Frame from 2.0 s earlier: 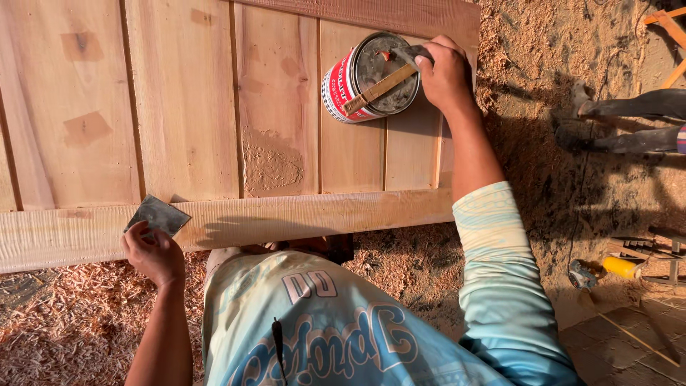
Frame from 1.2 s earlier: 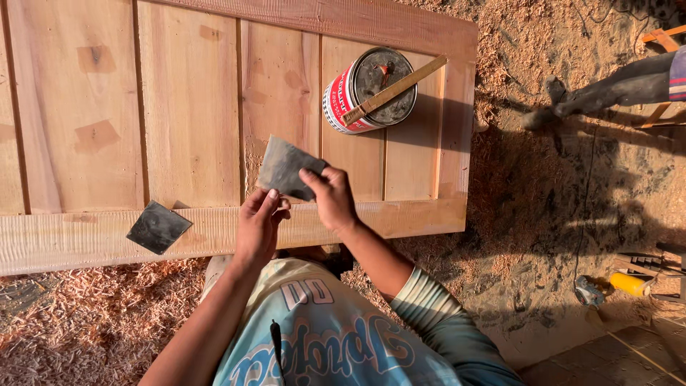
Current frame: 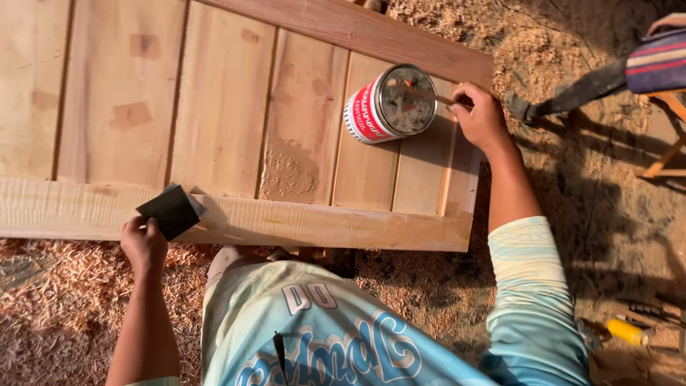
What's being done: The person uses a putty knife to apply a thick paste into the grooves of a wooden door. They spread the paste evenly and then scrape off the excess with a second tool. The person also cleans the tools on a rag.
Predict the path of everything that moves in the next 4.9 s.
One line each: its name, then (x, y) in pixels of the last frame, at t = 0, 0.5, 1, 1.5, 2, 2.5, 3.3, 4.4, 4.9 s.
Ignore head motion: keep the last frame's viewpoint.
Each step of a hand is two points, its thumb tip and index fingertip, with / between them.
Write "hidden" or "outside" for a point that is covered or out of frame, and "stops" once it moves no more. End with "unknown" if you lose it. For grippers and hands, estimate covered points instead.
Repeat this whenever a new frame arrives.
wooden stirring stick: (434, 98) (452, 125) (443, 113) (409, 130) (328, 202) (320, 206) (322, 203) (317, 202) (322, 190)
left hand: (152, 221)/(151, 221) (143, 236)/(126, 231) (136, 241)/(116, 235) (133, 243)/(117, 233) (148, 238)/(133, 229) (147, 240)/(134, 231) (146, 243)/(134, 232) (145, 240)/(129, 228) (146, 239)/(129, 228)
right hand: (454, 108)/(456, 100) (464, 137)/(463, 125) (455, 127)/(455, 117) (424, 146)/(425, 135) (330, 196)/(325, 190) (320, 200)/(314, 191) (312, 200)/(313, 187) (312, 192)/(312, 182) (308, 182)/(307, 174)

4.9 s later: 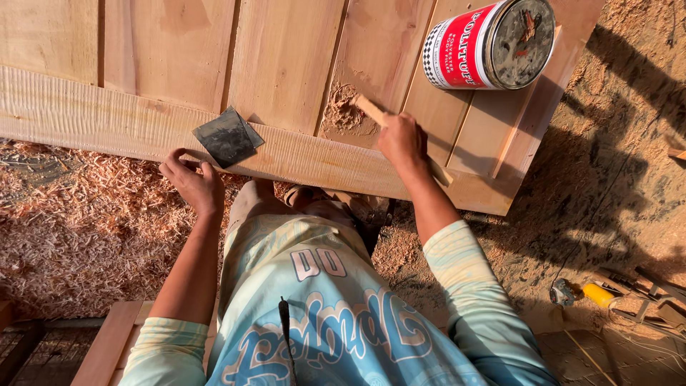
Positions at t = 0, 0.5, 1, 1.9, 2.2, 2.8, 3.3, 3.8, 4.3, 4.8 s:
wooden stirring stick: (402, 140) (383, 139) (391, 168) (398, 171) (394, 179) (381, 155) (396, 137) (382, 138) (403, 130) (401, 158)
right hand: (377, 126)/(376, 117) (372, 137)/(373, 132) (378, 156)/(376, 150) (386, 159)/(387, 144) (385, 168)/(383, 158) (377, 141)/(375, 132) (372, 126)/(372, 116) (375, 125)/(373, 120) (380, 125)/(381, 119) (387, 142)/(384, 132)

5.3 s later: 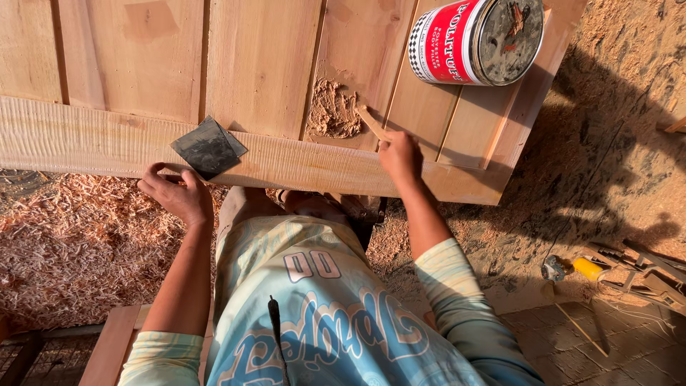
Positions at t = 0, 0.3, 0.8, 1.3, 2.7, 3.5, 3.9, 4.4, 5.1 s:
wooden stirring stick: (390, 143) (384, 136) (371, 160) (395, 161) (393, 151) (390, 172) (395, 169) (366, 140) (378, 139)
left hand: (181, 176)/(161, 166) (182, 175)/(163, 165) (181, 174)/(163, 167) (180, 176)/(163, 166) (183, 176)/(164, 166) (191, 164)/(165, 151) (196, 162)/(167, 140) (193, 160)/(161, 141) (182, 165)/(149, 145)
right hand: (382, 151)/(381, 144) (367, 133)/(366, 123) (362, 149)/(358, 146) (374, 155)/(372, 150) (369, 141)/(366, 133) (373, 162)/(373, 148) (374, 157)/(378, 144) (355, 125)/(355, 116) (359, 130)/(359, 121)

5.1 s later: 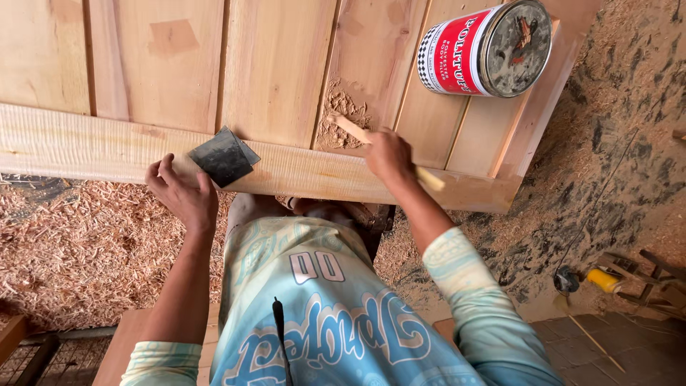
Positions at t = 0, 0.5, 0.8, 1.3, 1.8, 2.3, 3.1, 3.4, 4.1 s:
wooden stirring stick: (388, 151) (382, 144) (385, 141) (399, 139) (399, 141) (409, 153) (402, 153) (388, 139) (501, 97)
left hand: (200, 176)/(170, 158) (205, 172)/(179, 156) (206, 175)/(180, 156) (205, 179)/(181, 161) (203, 181)/(177, 165) (201, 186)/(177, 169) (200, 186)/(176, 169) (201, 186)/(178, 169) (205, 178)/(179, 160)
right hand: (369, 143)/(369, 134) (372, 136)/(378, 134) (370, 134)/(370, 124) (385, 135)/(382, 122) (398, 140)/(389, 130) (399, 146)/(394, 133) (393, 149)/(393, 135) (393, 149)/(389, 134) (496, 121)/(512, 106)

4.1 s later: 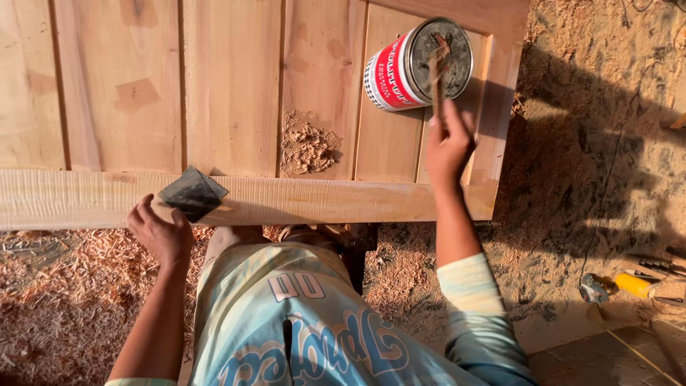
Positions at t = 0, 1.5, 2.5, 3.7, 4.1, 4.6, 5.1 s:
wooden stirring stick: (437, 102) (441, 70) stops
dark metal scraper blade: (190, 195) (195, 189) (285, 234) (308, 237) (310, 234) (321, 194) (390, 178)
dark metal scraper blade: (217, 189) (272, 176) (373, 195) (301, 131) (309, 161) (366, 166) (453, 207)
left hand: (173, 214)/(148, 199) (178, 191)/(181, 191) (273, 233)/(276, 236) (297, 241)/(299, 237) (299, 239)/(302, 236) (313, 201)/(316, 200) (374, 194)/(376, 193)
right hand: (437, 124)/(448, 108) (291, 173)/(295, 155) (382, 206)/(378, 204) (309, 134)/(295, 133) (326, 156)/(305, 163) (372, 165)/(360, 166) (444, 203)/(440, 209)

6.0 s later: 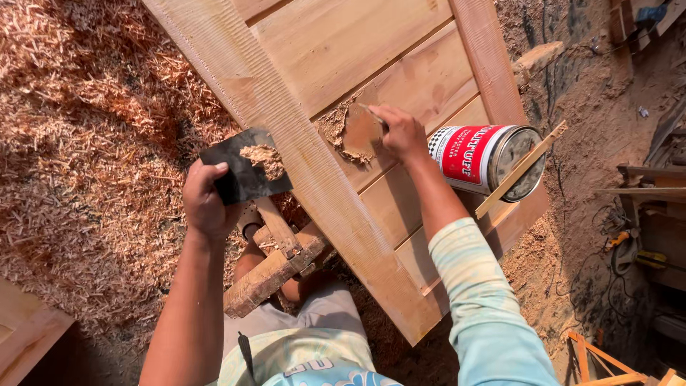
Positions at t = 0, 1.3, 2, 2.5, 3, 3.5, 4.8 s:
dark metal scraper blade: (247, 166) (283, 211) (281, 180) (285, 172) (285, 177) (286, 184) (304, 166)
dark metal scraper blade: (372, 116) (351, 157) (360, 114) (353, 117) (357, 125) (371, 149) (374, 146)
left hand: (218, 167)/(228, 164) (263, 215)/(268, 206) (263, 182)/(267, 177) (267, 173)/(275, 161) (267, 179)/(275, 167) (266, 183)/(273, 172) (285, 161)/(292, 160)
right hand: (386, 125)/(371, 105) (367, 159)/(350, 157) (367, 121)/(353, 111) (358, 129)/(344, 115) (364, 142)/(345, 125) (385, 161)/(362, 146) (394, 156)/(375, 140)

